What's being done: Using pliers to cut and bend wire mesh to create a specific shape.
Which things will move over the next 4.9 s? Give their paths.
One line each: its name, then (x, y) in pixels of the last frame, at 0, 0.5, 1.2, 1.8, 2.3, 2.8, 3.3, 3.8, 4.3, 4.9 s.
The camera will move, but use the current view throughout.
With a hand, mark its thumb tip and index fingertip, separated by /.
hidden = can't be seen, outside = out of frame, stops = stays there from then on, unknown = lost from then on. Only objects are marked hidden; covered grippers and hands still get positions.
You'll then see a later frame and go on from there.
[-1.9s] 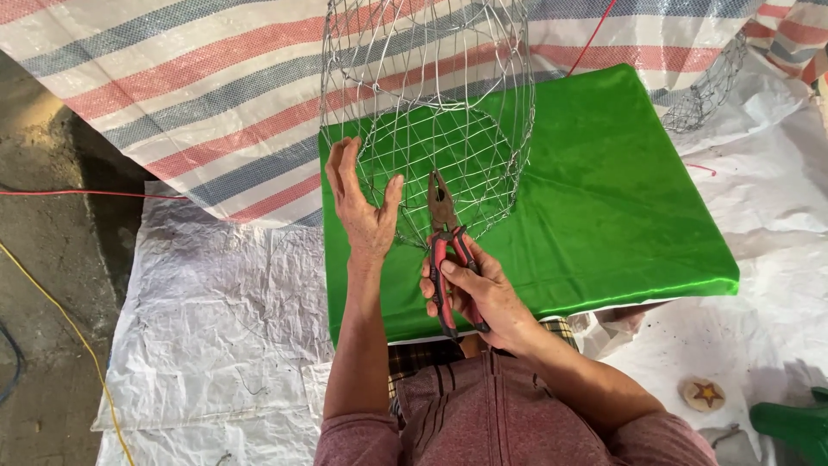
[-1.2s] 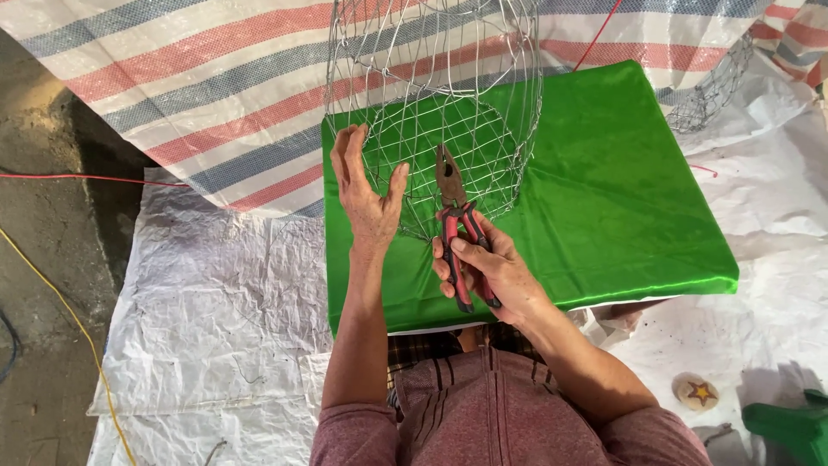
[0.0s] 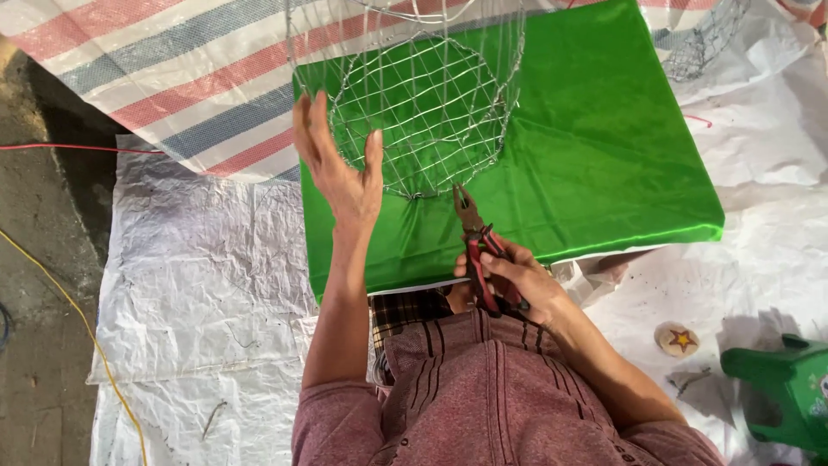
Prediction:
red and black pliers: (479, 241) (487, 232) (478, 223) (479, 222) (507, 216) (506, 216) (501, 212) (499, 216) (495, 208) (496, 206)
wire mesh basket: (409, 84) (400, 80) (392, 82) stops
left hand: (379, 128)/(323, 91) (402, 187)/(374, 162) (423, 175)/(366, 147) (408, 174)/(372, 147) stops
right hand: (476, 250)/(466, 237) (498, 247)/(484, 234) (490, 236)/(474, 224) (489, 240)/(473, 225) (517, 228)/(500, 221) (514, 238)/(503, 222) (509, 232)/(494, 216) (505, 242)/(497, 218) (507, 230)/(496, 210) (503, 233)/(493, 212)

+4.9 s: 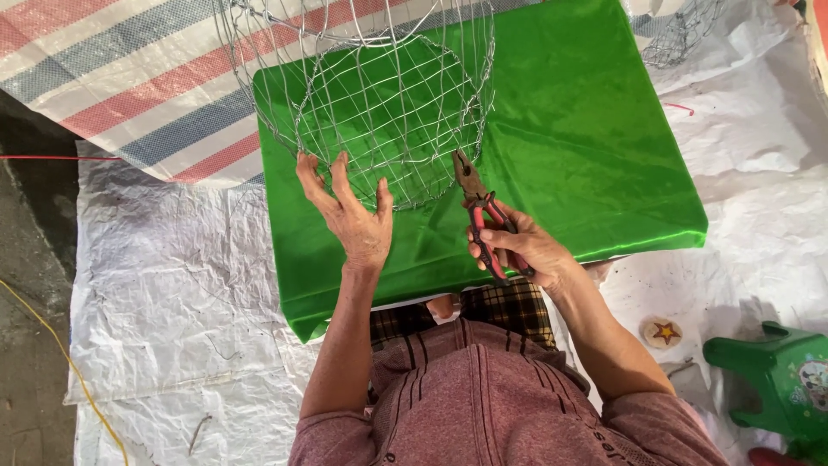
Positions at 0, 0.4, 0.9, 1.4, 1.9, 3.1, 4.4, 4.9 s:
left hand: (381, 175)/(345, 153) (383, 174)/(348, 154) (384, 176)/(348, 154) (472, 252)/(463, 240) (464, 249)/(458, 232) (401, 183)/(365, 151) (386, 155)/(382, 157) (384, 153)/(381, 156)
right hand: (487, 235)/(477, 213) (493, 238)/(473, 218) (486, 230)/(475, 205) (474, 225)/(472, 206) (464, 225)/(463, 210) (469, 208)/(455, 196) (466, 213)/(461, 197) (482, 223)/(466, 206)

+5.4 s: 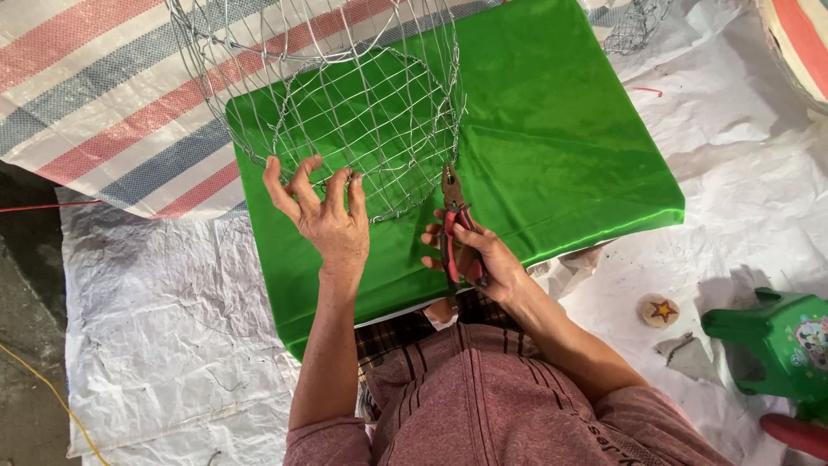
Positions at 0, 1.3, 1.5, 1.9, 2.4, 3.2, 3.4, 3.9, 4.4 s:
red and black pliers: (457, 216) (456, 213) (458, 214) (461, 221) (462, 245) (501, 202) (519, 154) (517, 86) (502, 53)
wire mesh basket: (326, 93) (328, 94) (329, 96) (339, 107) (350, 116) (373, 88) (372, 82) stops
left hand: (354, 171)/(350, 174) (353, 170)/(350, 174) (353, 170)/(350, 176) (358, 170)/(352, 180) (322, 185)/(325, 178) (240, 79)/(245, 62) (254, 85)/(261, 75) (206, 111)/(273, 96) (171, 87)/(242, 106)
right hand: (455, 227)/(439, 211) (454, 223)/(440, 209) (452, 227)/(444, 213) (461, 225)/(443, 213) (457, 271)/(458, 269) (489, 227)/(481, 206) (502, 183)/(491, 163) (490, 116)/(479, 96) (468, 87)/(471, 65)

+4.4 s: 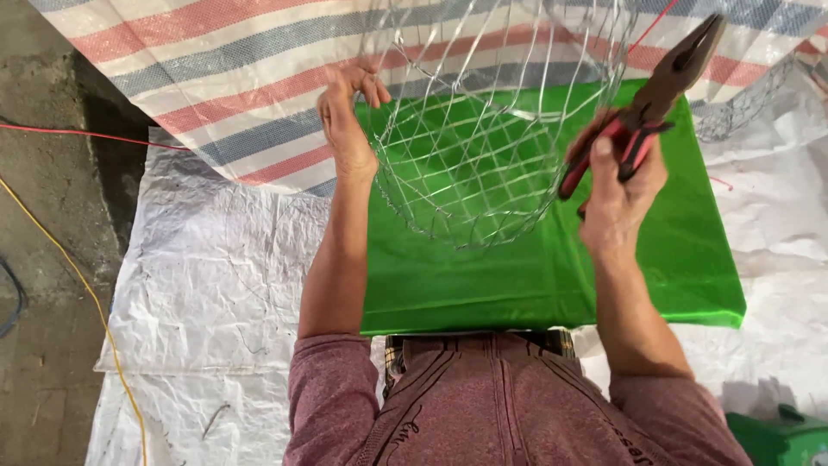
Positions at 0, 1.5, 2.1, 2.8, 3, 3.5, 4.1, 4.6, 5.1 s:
red and black pliers: (639, 119) (567, 229) (514, 255) (523, 238) (523, 231) (524, 217) (523, 218) (527, 224) (526, 214)
wire mesh basket: (489, 110) (470, 118) (471, 123) (474, 116) (473, 117) (475, 114) (475, 116) (470, 110) (469, 109)
left hand: (332, 77)/(375, 106) (405, 157)/(424, 156) (425, 173)/(419, 151) (440, 176)/(417, 147) (437, 175)/(415, 146) (435, 174)/(413, 141) (431, 173)/(413, 141) stops
right hand: (597, 141)/(603, 121) (538, 257)/(550, 271) (515, 279)/(504, 263) (538, 257)/(516, 243) (544, 249)/(520, 237) (547, 243)/(521, 226) (537, 243)/(519, 222) (555, 237)/(518, 219) (549, 226)/(521, 213)

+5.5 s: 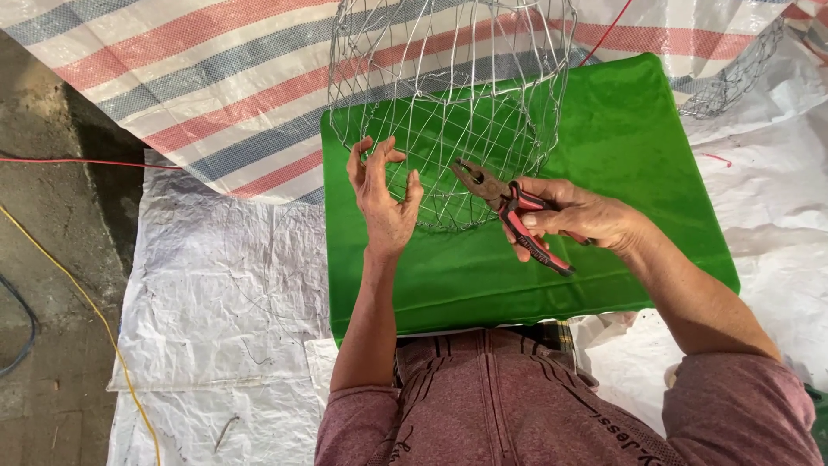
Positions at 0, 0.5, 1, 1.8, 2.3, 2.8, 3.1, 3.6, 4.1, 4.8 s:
red and black pliers: (508, 203) (519, 200) (517, 193) (505, 247) (488, 263) (482, 249) (475, 245) (478, 243) (477, 245) (486, 241)
wire mesh basket: (449, 106) (449, 107) (447, 106) (450, 119) (447, 129) (447, 131) (445, 129) (446, 130) (445, 123) (439, 116)
right hand: (526, 219)/(504, 208) (545, 213)/(511, 195) (538, 205)/(511, 194) (524, 263)/(490, 240) (504, 280)/(485, 265) (497, 266)/(478, 240) (489, 262)/(474, 239) (484, 265)/(479, 250) (485, 264)/(479, 251) (492, 264)/(487, 249)

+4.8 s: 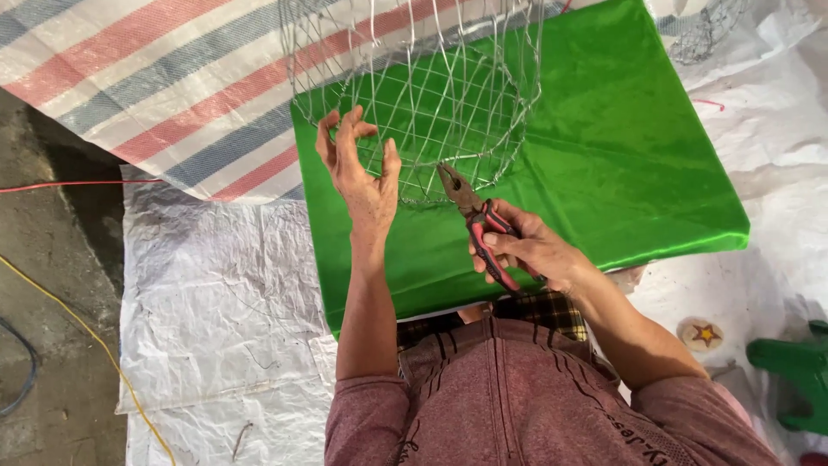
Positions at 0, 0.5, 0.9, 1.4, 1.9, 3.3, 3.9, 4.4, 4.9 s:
red and black pliers: (479, 217) (470, 216) (474, 222) (461, 222) (454, 223) (483, 227) (483, 232) (470, 237) (467, 220)
left hand: (389, 141)/(354, 109) (388, 136)/(354, 107) (386, 132)/(351, 105) (383, 127)/(347, 98) (383, 129)/(350, 99) (439, 166)/(442, 161) (476, 253)/(475, 249) (468, 286)/(488, 300) (477, 254)/(489, 274)
right hand: (487, 240)/(480, 226) (479, 238)/(472, 225) (482, 240)/(476, 230) (468, 242)/(460, 228) (457, 237)/(449, 222) (491, 242)/(474, 229) (483, 252)/(484, 246) (482, 255)/(472, 237) (472, 232)/(453, 214)

